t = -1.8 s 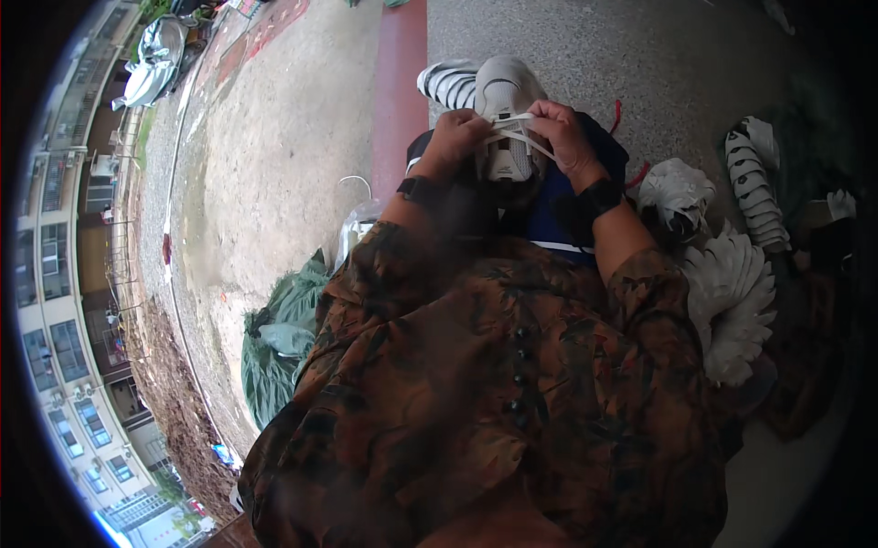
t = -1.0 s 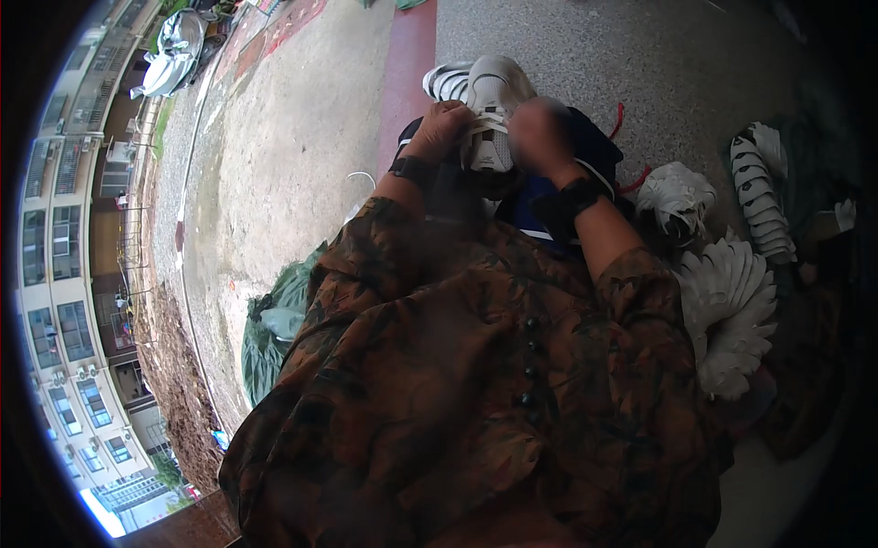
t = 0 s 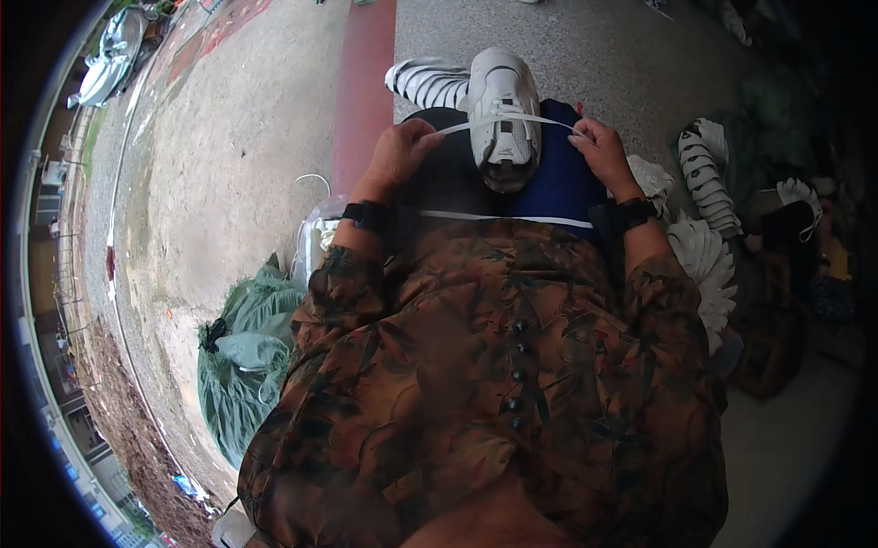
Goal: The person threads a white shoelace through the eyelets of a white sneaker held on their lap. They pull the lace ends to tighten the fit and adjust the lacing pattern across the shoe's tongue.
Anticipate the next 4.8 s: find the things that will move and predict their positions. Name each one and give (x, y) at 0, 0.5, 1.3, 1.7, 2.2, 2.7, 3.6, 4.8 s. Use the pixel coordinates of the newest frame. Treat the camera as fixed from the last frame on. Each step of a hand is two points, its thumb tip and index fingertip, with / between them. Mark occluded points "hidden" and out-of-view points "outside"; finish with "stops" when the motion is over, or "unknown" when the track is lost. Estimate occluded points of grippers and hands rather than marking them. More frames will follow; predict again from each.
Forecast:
white sneaker: (503, 116) (502, 102) (504, 113) (504, 113) (504, 113) (504, 113) (504, 108) (502, 95)
left hand: (440, 137)/(431, 137) (491, 142)/(487, 134) (411, 146)/(410, 142) (308, 200)/(309, 201) (305, 248)/(301, 252) (451, 149)/(447, 157) (479, 119)/(477, 117) (495, 121)/(484, 121)
right hand: (574, 139)/(576, 134) (523, 115)/(521, 106) (590, 144)/(589, 141) (677, 211)/(674, 211) (670, 260)/(673, 263) (547, 136)/(556, 137) (530, 120)/(536, 119) (513, 122)/(503, 113)

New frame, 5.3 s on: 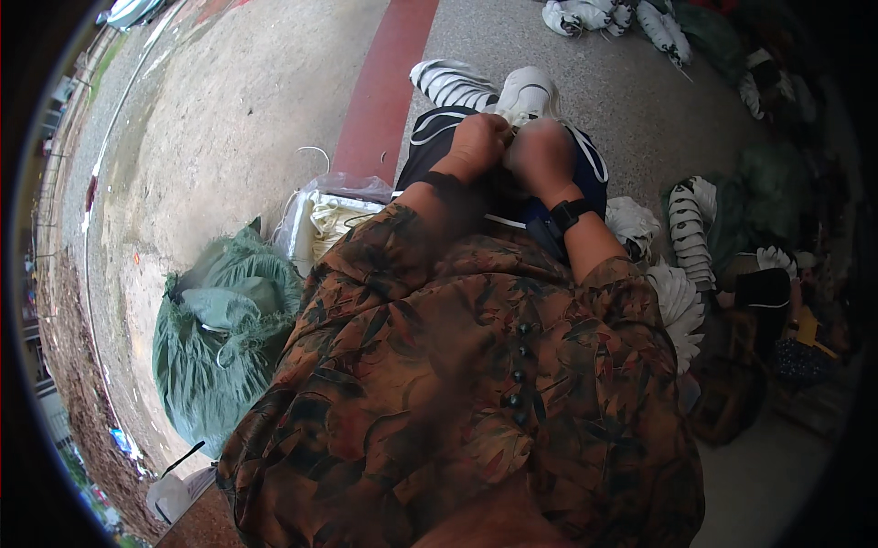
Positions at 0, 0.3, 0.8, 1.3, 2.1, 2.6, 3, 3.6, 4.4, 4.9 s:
white shoelace: (523, 119) (437, 123) (542, 132) (525, 121) (527, 122) (541, 132) (542, 132) (548, 134) (541, 127) (523, 125)
white sneaker: (525, 107) (526, 99) (528, 112) (524, 108) (526, 113) (526, 122) (521, 122) (527, 116) (530, 122) (522, 126)
left hand: (507, 131)/(503, 132) (504, 133)/(504, 130) (536, 151)/(541, 142) (508, 147)/(502, 148) (505, 150)/(504, 146) (508, 144)/(509, 143) (507, 139)/(506, 138) (529, 144)/(528, 143) (551, 109)/(551, 113) (508, 97)/(511, 105)
right hand: (520, 142)/(524, 139) (514, 137)/(514, 136) (557, 154)/(559, 154) (538, 148)/(535, 144) (551, 145)/(548, 148) (576, 155)/(576, 151) (580, 155)/(580, 149) (575, 155)/(572, 150) (539, 145)/(537, 144) (539, 147)/(537, 145)

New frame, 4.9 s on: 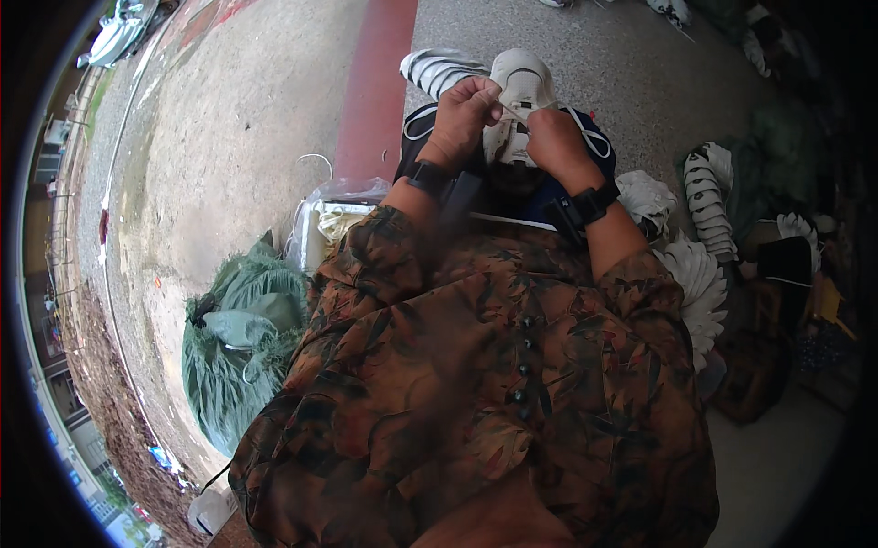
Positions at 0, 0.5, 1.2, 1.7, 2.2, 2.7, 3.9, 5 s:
white shoelace: (516, 114) (519, 120) (513, 123) (517, 121) (506, 121) (519, 122) (521, 121) (530, 129)
left hand: (494, 87)/(499, 94) (505, 145)/(503, 141) (501, 149)/(502, 137) (504, 139)/(505, 130) (481, 127)/(479, 130) (347, 106)/(341, 122) (498, 111)/(496, 115) (511, 140)/(490, 124)
right hand: (536, 134)/(535, 133) (537, 133)/(535, 128) (529, 131)/(530, 126) (525, 132)/(527, 125) (527, 121)/(529, 115) (662, 154)/(655, 165) (544, 111)/(541, 121) (665, 161)/(671, 158)

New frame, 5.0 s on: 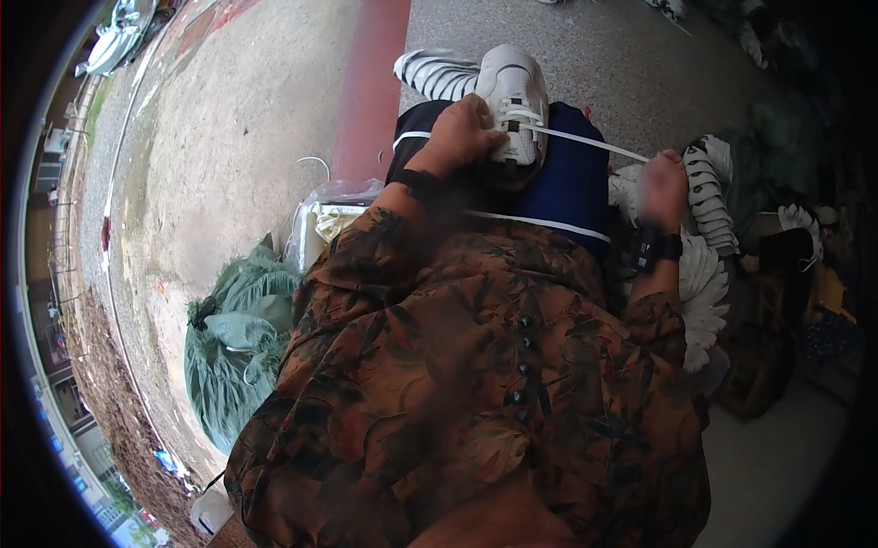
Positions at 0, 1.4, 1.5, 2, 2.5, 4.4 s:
white shoelace: (523, 125) (520, 108) (516, 104) stops
left hand: (503, 136)/(482, 121) (497, 120)/(487, 101) (495, 121)/(487, 103) (498, 126)/(488, 108) (383, 137)/(382, 135) (482, 112)/(475, 118)
right hand: (659, 153)/(666, 150) (538, 112)/(543, 105) (539, 102)/(540, 96) (548, 130)/(526, 118) (621, 167)/(619, 165) (529, 110)/(539, 111)

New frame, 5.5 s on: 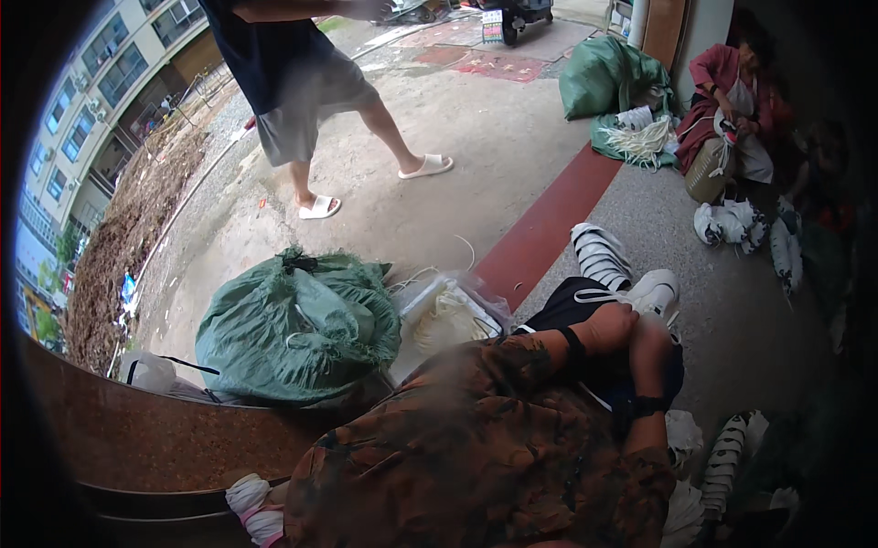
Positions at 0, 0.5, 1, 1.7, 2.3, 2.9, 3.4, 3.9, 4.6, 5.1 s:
white shoelace: (642, 301) (648, 305) (642, 328) (650, 331) (653, 324) (654, 325) (647, 328) (651, 336) (637, 327) (637, 329)
white sneaker: (652, 300) (650, 298) (645, 315) (653, 315) (653, 309) (655, 308) (648, 314) (652, 320) (643, 319) (644, 318)
left hand: (631, 331)/(626, 327) (621, 315)/(618, 314) (622, 318)/(617, 314) (638, 337)/(639, 333) (636, 341)/(637, 336) (638, 338)/(634, 338) (612, 324)/(610, 323) (649, 316)/(646, 321) (609, 311)/(610, 300) (631, 308)/(630, 309)
right hand: (643, 332)/(643, 329) (627, 323)/(630, 321) (656, 372)/(657, 379) (644, 380)/(644, 386) (651, 356)/(653, 357) (642, 361)/(644, 364) (672, 362)/(668, 366) (687, 358)/(682, 370) (655, 342)/(659, 339) (658, 332)/(651, 334)

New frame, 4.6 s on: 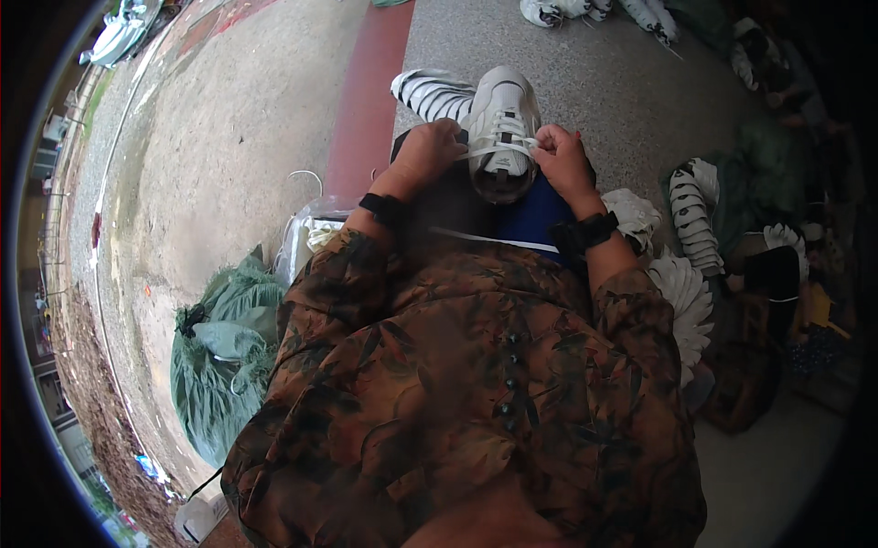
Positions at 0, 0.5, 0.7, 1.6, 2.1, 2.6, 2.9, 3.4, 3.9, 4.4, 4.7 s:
white shoelace: (503, 144) (503, 147) (504, 146) (506, 142) (505, 144) (506, 144) (505, 144) (499, 129) (501, 117) (498, 126) (495, 127)
white sneaker: (503, 133) (503, 132) (503, 132) (503, 133) (502, 133) (503, 134) (503, 134) (502, 123) (510, 109) (505, 119) (505, 120)
left hand: (460, 147)/(455, 135) (481, 130)/(482, 131) (478, 127)/(479, 121) (483, 147)/(473, 139) (479, 151)/(462, 136) (426, 153)/(423, 154) (452, 144)/(445, 136) (486, 143)/(483, 135) (490, 134)/(486, 129) (486, 125)/(489, 119) (480, 137)/(472, 131)
right hand: (535, 148)/(537, 143) (530, 137)/(523, 143) (531, 133)/(524, 140) (539, 137)/(540, 138) (536, 146)/(540, 152) (600, 185)/(602, 191) (570, 161)/(568, 158) (511, 154)/(508, 153) (502, 145)/(503, 142) (506, 141)/(511, 131) (506, 141)/(509, 133)

